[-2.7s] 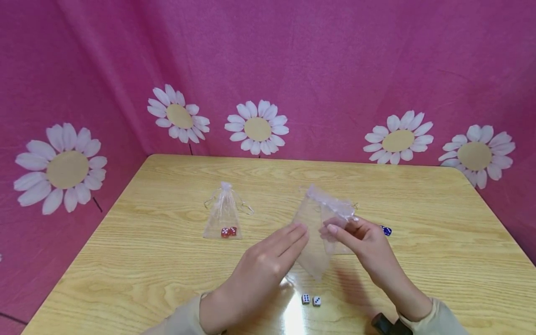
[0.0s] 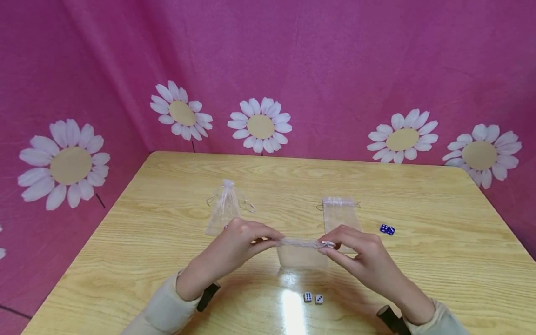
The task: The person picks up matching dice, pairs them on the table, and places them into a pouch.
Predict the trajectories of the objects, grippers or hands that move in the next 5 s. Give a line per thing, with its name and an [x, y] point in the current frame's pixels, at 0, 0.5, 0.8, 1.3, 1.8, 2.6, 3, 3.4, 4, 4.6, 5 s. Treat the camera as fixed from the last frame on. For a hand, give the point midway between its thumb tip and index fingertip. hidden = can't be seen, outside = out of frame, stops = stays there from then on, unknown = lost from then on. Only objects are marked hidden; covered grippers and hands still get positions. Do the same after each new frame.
sheer drawstring pouch: [301, 253] [298, 251] [299, 251] [298, 252] [297, 251] [294, 242] stops
right hand: [320, 246] [321, 247] [319, 248] [320, 247] [311, 250] [313, 244] [318, 242] [329, 242] [328, 261] [319, 288] [317, 294]

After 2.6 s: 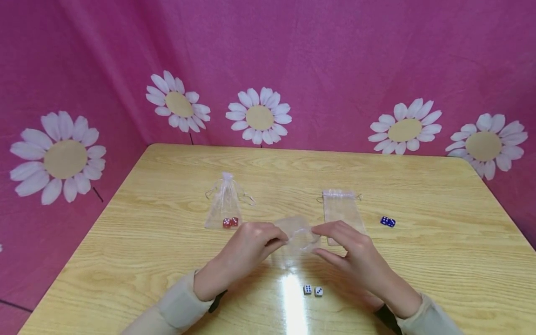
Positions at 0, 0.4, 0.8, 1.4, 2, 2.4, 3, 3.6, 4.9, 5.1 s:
white die: [318, 291] [318, 291] [318, 291] [318, 291] [318, 291] [318, 291] [317, 290] [314, 287] [319, 249] [319, 249]
right hand: [313, 238] [318, 236] [329, 236] [328, 255] [318, 282] [316, 288] [318, 287] [313, 285] [320, 248] [319, 247]

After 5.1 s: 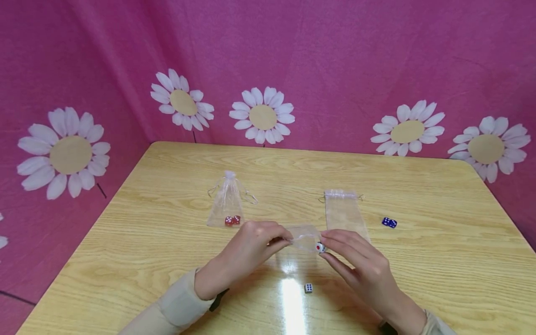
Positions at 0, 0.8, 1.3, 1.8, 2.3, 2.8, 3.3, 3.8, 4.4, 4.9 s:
sheer drawstring pouch: [300, 242] [300, 231] [299, 234] [299, 233] [300, 233] [300, 232] [300, 233] [299, 233] [300, 237] [301, 239]
white die: [322, 248] [292, 219] [288, 221] [284, 222] [283, 222] [283, 222] [283, 222] [283, 222] hidden hidden
white die: [308, 288] [308, 288] [308, 288] [308, 288] [308, 288] [308, 287] [307, 286] [297, 278] [317, 250] [319, 242]
right hand: [321, 246] [321, 245] [321, 248] [311, 268] [309, 279] [308, 284] [306, 283] [298, 275] [319, 247] [320, 239]

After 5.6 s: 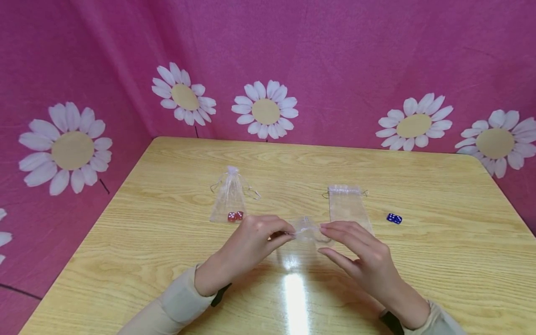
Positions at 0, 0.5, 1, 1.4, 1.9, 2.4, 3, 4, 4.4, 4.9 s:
sheer drawstring pouch: [306, 234] [306, 238] [304, 237] [303, 235] [302, 233] [306, 229] [299, 222] [292, 224] [291, 218] [292, 210]
white die: [305, 221] [304, 231] [306, 231] [307, 232] [308, 232] [311, 239] [303, 232] [299, 234] stops
left hand: [297, 233] [296, 232] [292, 226] [291, 222] [284, 219] [273, 208] [261, 198] [251, 199] [252, 195] [260, 181]
right hand: [323, 238] [323, 233] [328, 236] [330, 236] [333, 233] [343, 223] [353, 214] [346, 212] [340, 204] [334, 190]

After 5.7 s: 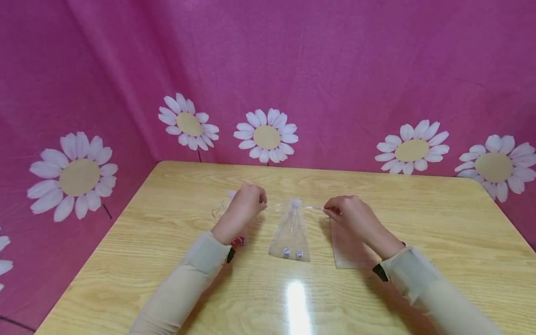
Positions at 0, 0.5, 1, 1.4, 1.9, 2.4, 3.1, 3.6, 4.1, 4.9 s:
blue die: [402, 244] [402, 244] [402, 244] [402, 244] [402, 244] [402, 244] [402, 244] [402, 244] [401, 243] [400, 257]
left hand: [269, 204] [268, 199] [282, 203] [307, 218] [330, 233] [345, 246] [352, 253] stops
right hand: [326, 210] [328, 207] [331, 212] [336, 224] [354, 237] [379, 242] [399, 239] [402, 240] [398, 243] [397, 256]

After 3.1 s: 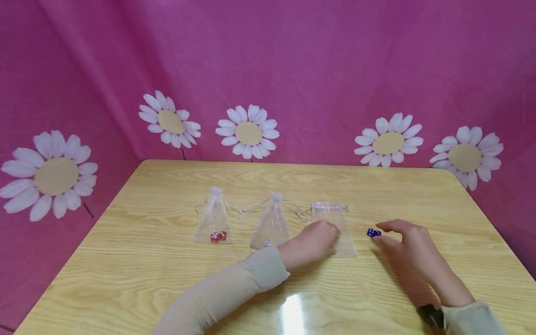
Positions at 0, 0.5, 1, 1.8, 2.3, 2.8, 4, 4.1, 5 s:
blue die: [378, 234] [378, 234] [376, 232] [374, 245] [347, 265] [325, 279] [300, 314] stops
right hand: [375, 229] [378, 230] [375, 232] [372, 244] [347, 263] [324, 277] [299, 310] [299, 311] [315, 285]

